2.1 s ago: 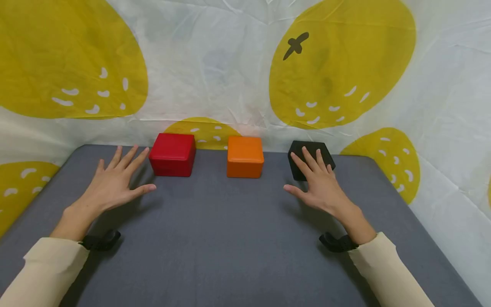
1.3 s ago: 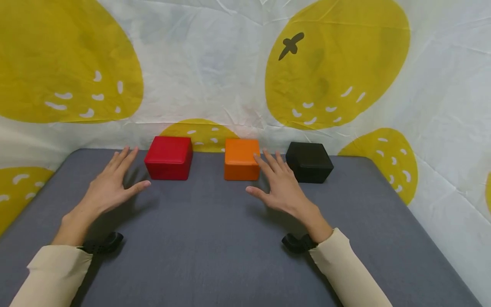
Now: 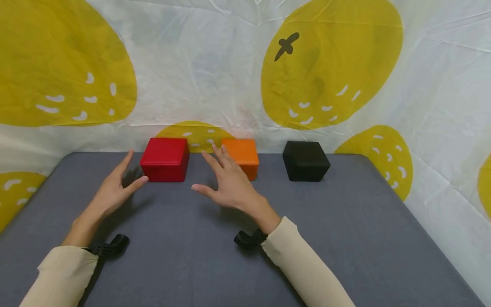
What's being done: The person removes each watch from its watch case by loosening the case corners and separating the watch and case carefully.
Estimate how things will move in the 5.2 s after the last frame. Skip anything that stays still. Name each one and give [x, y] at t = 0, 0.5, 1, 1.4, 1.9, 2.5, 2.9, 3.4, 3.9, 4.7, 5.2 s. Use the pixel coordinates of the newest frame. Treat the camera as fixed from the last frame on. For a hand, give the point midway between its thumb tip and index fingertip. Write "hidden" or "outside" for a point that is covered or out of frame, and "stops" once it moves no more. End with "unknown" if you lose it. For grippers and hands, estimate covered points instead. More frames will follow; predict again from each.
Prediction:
red watch box: [165, 159] [165, 159] [165, 159] [165, 159] [165, 159] [165, 157] [165, 159] [166, 162] [168, 166] [173, 172] [178, 181]
left hand: [141, 165] [140, 164] [144, 164] [148, 165] [147, 160] [156, 162] [157, 163] [154, 167] [156, 172] [160, 180] [165, 190]
right hand: [202, 169] [191, 170] [187, 166] [183, 164] [183, 160] [183, 161] [184, 163] [186, 166] [188, 170] [194, 178] [201, 185]

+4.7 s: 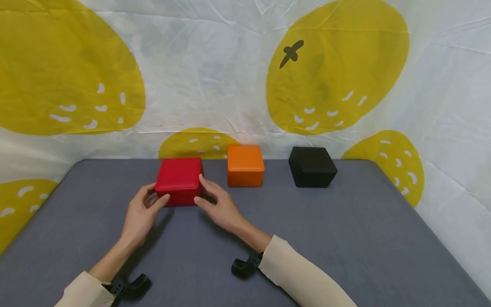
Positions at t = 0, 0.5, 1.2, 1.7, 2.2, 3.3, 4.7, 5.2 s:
red watch box: [180, 182] [185, 190] [198, 203] [210, 209] [210, 216] stops
left hand: [167, 190] [172, 201] [185, 217] [197, 223] [196, 231] [197, 217] stops
right hand: [201, 188] [209, 196] [226, 211] [238, 216] [238, 225] [238, 217] [232, 218] [233, 215]

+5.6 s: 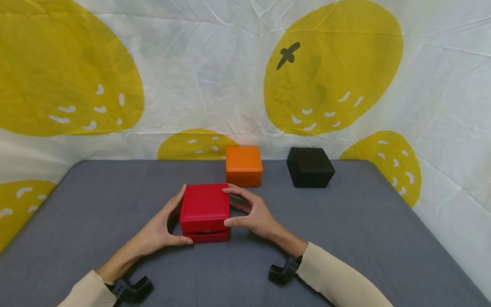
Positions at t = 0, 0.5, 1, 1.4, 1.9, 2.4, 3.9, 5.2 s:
right hand: [229, 206] [230, 203] [230, 199] [229, 196] [231, 190] [229, 184] [230, 178] [230, 180]

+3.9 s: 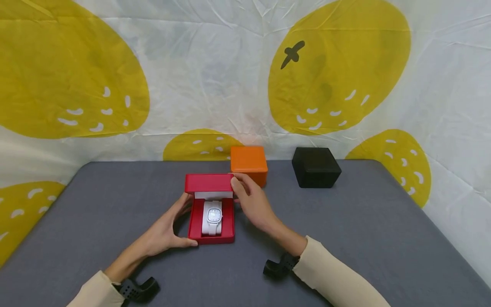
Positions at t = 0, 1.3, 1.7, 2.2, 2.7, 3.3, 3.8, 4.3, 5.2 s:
right hand: [234, 178] [234, 180] [235, 176] [235, 170] [235, 165] [239, 172] [238, 189] [239, 222] [234, 229]

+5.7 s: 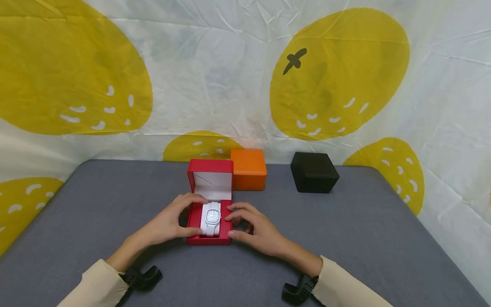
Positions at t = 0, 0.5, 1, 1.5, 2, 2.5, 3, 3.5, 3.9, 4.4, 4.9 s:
white watch on cushion: [211, 218] [211, 218] [210, 219] [211, 218] [211, 217] [211, 217] [210, 218] [211, 218] [210, 215] [207, 214] [202, 213]

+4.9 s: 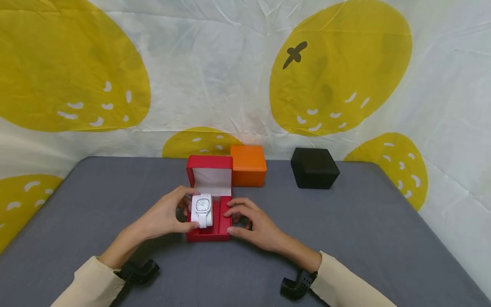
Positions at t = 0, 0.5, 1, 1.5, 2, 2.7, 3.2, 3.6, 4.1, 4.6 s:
white watch on cushion: [202, 210] [202, 211] [204, 207] [223, 205] [244, 211] [265, 217] [281, 220] stops
left hand: [202, 212] [203, 214] [205, 210] [224, 207] [244, 212] [264, 217] [280, 219] stops
right hand: [231, 225] [232, 227] [233, 224] [249, 210] [256, 212] [269, 217] [284, 220] stops

